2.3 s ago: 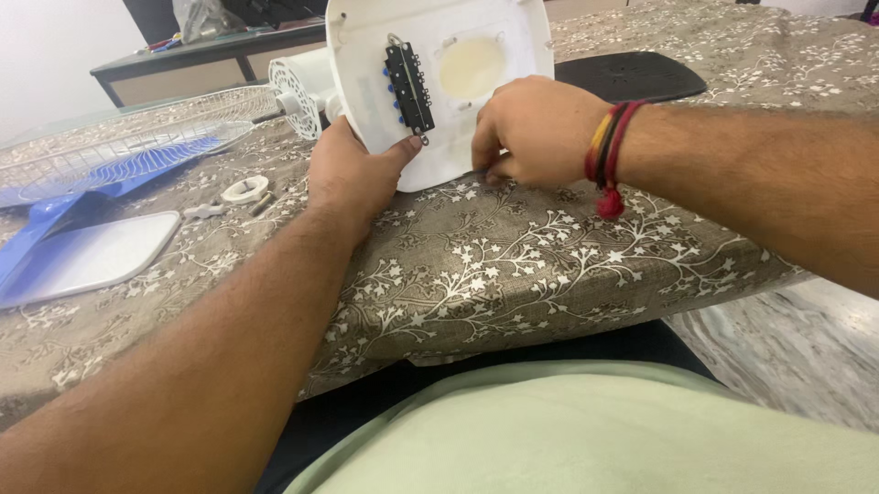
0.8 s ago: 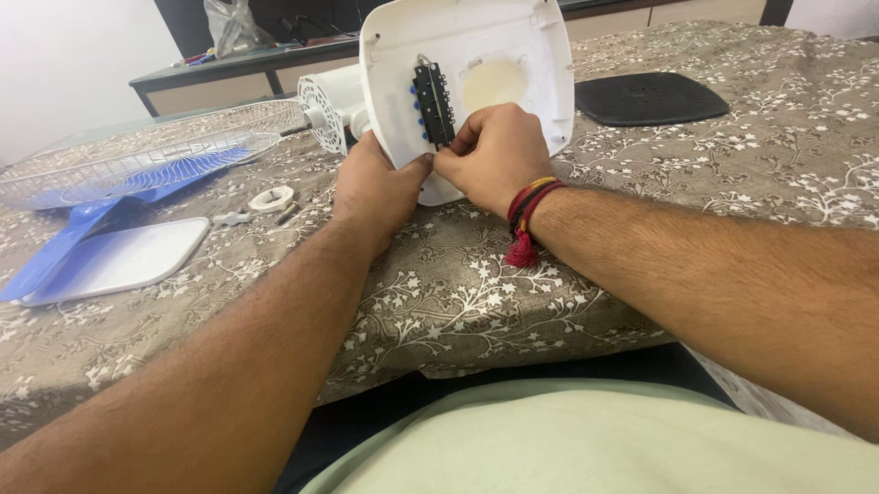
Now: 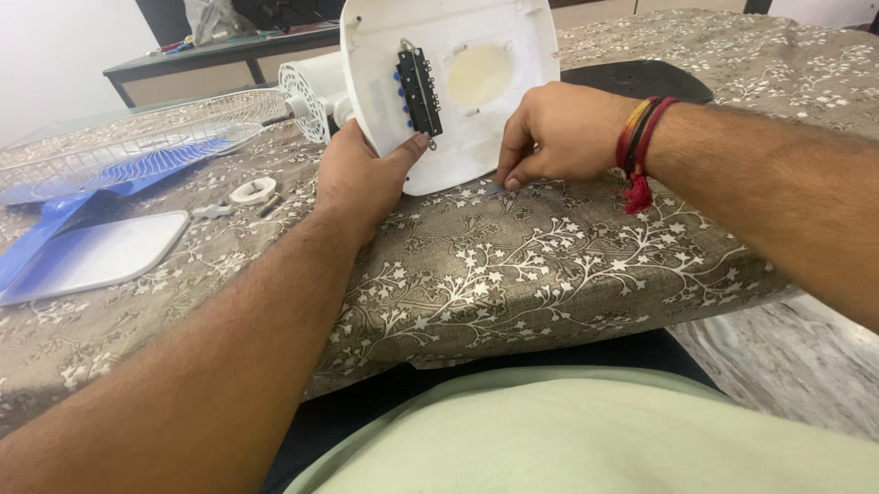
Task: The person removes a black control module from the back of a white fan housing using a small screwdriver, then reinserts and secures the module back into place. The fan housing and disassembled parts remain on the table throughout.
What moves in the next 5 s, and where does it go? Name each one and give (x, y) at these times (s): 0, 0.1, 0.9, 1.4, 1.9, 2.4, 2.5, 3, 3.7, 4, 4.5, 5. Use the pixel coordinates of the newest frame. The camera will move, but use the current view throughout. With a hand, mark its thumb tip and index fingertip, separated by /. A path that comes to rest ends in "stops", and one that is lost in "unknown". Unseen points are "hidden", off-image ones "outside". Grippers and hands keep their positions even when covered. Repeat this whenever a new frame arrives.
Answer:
small blue screwdriver: (500, 192) (501, 192) (450, 166) (460, 166) (459, 168) (446, 148) (445, 148) (465, 140) (454, 145) (452, 142) (454, 156) (447, 153)
left hand: (421, 143)/(398, 136) (420, 144)/(395, 140) (428, 155)/(405, 142) (429, 161)/(403, 143) (430, 159)/(404, 147) (427, 157)/(402, 142) (427, 156)/(401, 138) (424, 151)/(400, 143) stops
right hand: (508, 188)/(505, 180) (513, 188)/(511, 182) (460, 160)/(454, 163) (464, 164)/(464, 173) (464, 166)/(462, 174) (467, 152)/(475, 165) (461, 147)/(465, 151) (459, 129)/(460, 133) (465, 149)/(476, 153) (464, 145)/(476, 151) (469, 168)/(475, 175) (447, 168)/(466, 174)

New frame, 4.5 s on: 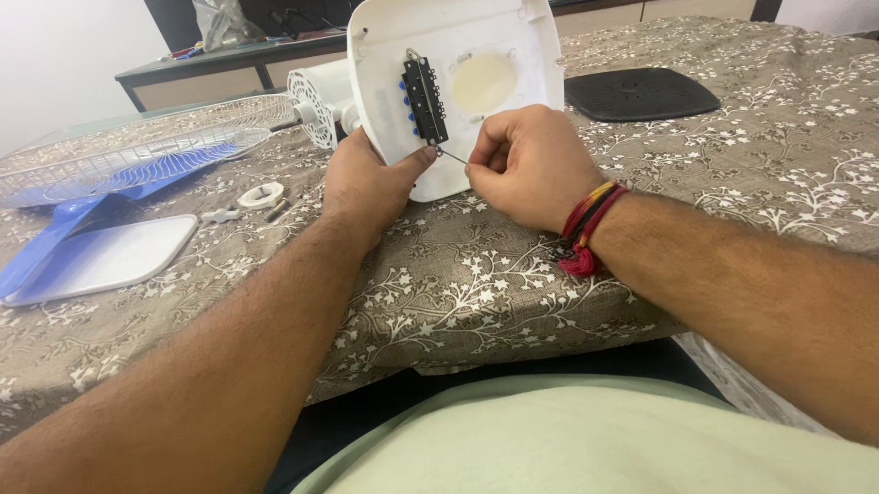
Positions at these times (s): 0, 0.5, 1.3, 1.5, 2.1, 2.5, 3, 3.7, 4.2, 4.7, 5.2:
small blue screwdriver: (459, 159) (452, 157) (470, 191) (469, 202) (469, 202) (469, 202) (469, 202) (469, 202) (491, 198) (459, 155) (458, 159)
right hand: (473, 172)/(480, 178) (452, 171)/(471, 178) (484, 184)/(469, 185) (458, 171)/(464, 159) (433, 151)/(450, 161) (437, 141)/(441, 146) (431, 146)/(443, 151) (485, 201)/(475, 189) (509, 193)/(504, 190) (465, 154)/(462, 168) (461, 164)/(462, 172)

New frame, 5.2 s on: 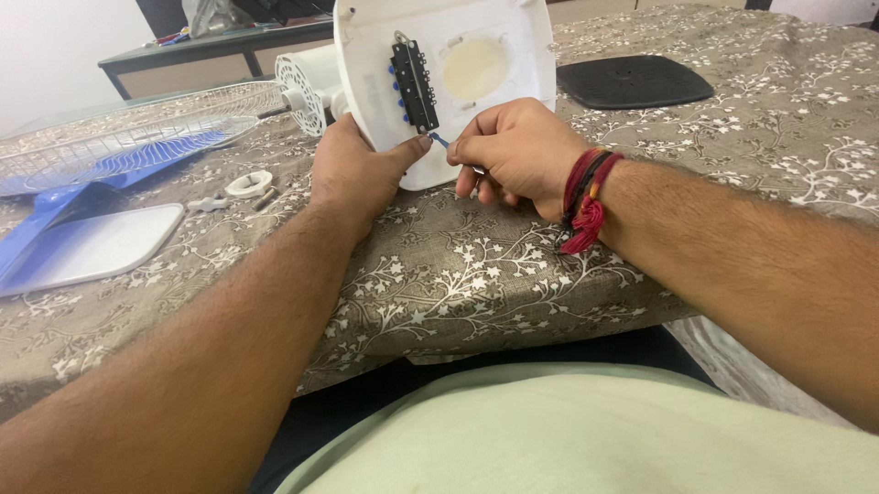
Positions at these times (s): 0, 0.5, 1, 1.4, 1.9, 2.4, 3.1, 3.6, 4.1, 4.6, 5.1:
small blue screwdriver: (450, 148) (446, 141) (452, 149) (445, 148) (467, 156) (480, 189) stops
left hand: (426, 145)/(397, 134) (426, 144)/(403, 129) (423, 146)/(398, 137) (424, 148)/(400, 140) (424, 148)/(400, 139) (422, 150)/(399, 136) (419, 149)/(399, 132) (401, 138)/(310, 67) (429, 135)/(431, 122) (302, 130)/(302, 124) (331, 177)/(329, 170)
right hand: (454, 154)/(455, 162) (462, 148)/(470, 149) (450, 146)/(451, 157) (442, 149)/(448, 161) (476, 151)/(471, 150) (433, 140)/(450, 139) (433, 143)/(440, 138) (433, 127)/(429, 131) (430, 129)/(423, 141) (466, 120)/(455, 121) (472, 127)/(459, 129)

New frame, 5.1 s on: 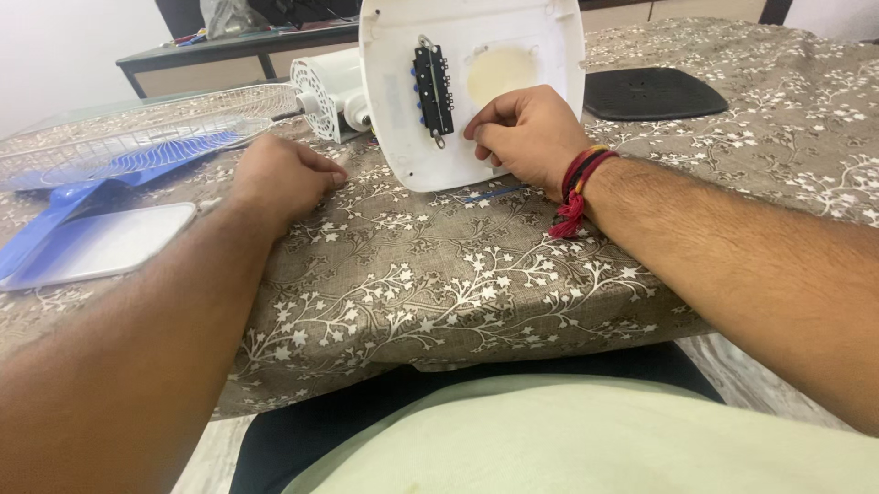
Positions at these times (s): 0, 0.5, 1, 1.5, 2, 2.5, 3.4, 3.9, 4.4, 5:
white fan base housing: (471, 82) (471, 82) (471, 82) (459, 83) (444, 77) (436, 83) (462, 86) (451, 89) stops
black switch module with blue buttons: (433, 91) (433, 91) (430, 89) (424, 94) (488, 89) (469, 93) (514, 59) (459, 123) (461, 144) (435, 132)
left hand: (341, 181)/(339, 174) (302, 161)/(312, 149) (353, 88)/(332, 72) (398, 121)/(368, 86) (368, 129)/(314, 79) (365, 142)/(292, 70) (416, 153)/(384, 142) (409, 113)/(392, 40) (443, 167)/(441, 122) (434, 166)/(424, 103)
right hand: (480, 135)/(468, 137) (478, 140)/(469, 136) (430, 129)/(455, 88) (432, 122)/(439, 94) (501, 79)/(479, 70) (491, 141)/(458, 40) (540, 24)/(487, 33) (468, 86)/(439, 110) (475, 81)/(445, 123) (455, 139)/(446, 103)

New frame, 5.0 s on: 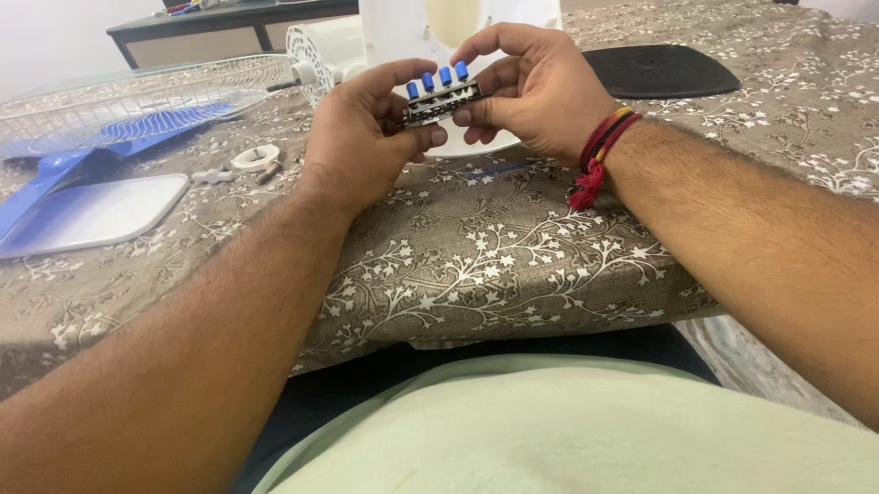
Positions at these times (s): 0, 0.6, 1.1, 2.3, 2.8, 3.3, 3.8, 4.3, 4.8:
black switch module with blue buttons: (441, 99) (444, 105) (438, 105) (458, 82) (459, 100) (461, 88) (457, 96) outside (566, 102)
left hand: (439, 137)/(429, 68) (438, 136)/(434, 85) (431, 130)/(424, 82) (380, 113)/(368, 93) (374, 89)/(369, 74) (380, 84)/(380, 70) (381, 78)/(386, 69) (398, 106)/(378, 96) (400, 99)/(383, 88)
right hand: (462, 107)/(453, 68) (455, 139)/(437, 83) (459, 137)/(443, 46) (471, 114)/(476, 69) (474, 126)/(473, 88) (465, 111)/(457, 65) (455, 123)/(449, 75) outside outside/(586, 16)

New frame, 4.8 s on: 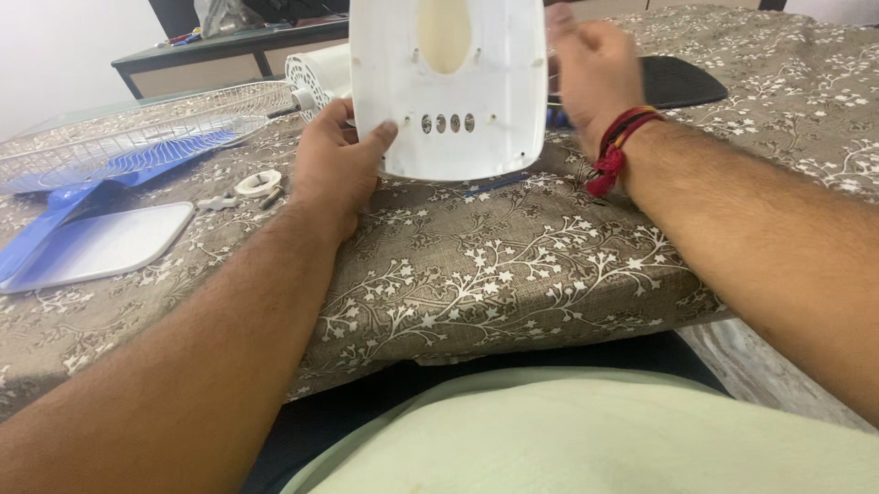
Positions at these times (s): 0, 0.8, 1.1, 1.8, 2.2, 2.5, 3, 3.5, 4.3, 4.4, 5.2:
white fan base housing: (448, 75) (544, 37) (543, 35) (501, 27) (478, 23) (450, 50) (432, 55) (441, 58) (417, 68) (427, 67) (428, 69)
black switch module with blue buttons: (556, 118) hidden hidden hidden hidden hidden hidden hidden (572, 31) (580, 20) (491, 96)
left hand: (393, 122)/(378, 111) (329, 64)/(325, 51) (331, 67)/(353, 76) (353, 74)/(395, 106) (374, 79)/(400, 111) (382, 93)/(387, 122) (374, 89)/(365, 103) (354, 73)/(371, 105) (372, 118)/(363, 104) (377, 128)/(369, 116) (453, 121)/(434, 106)
right hand: (554, 18)/(571, 36) (583, 54)/(518, 83) (578, 53)/(520, 108) (564, 31)/(585, 8) (546, 49)/(564, 29) (512, 83)/(533, 62) (526, 82)/(568, 37) (525, 78)/(549, 25) (551, 42)/(567, 18) (546, 31)/(567, 22) (475, 63)/(508, 66)

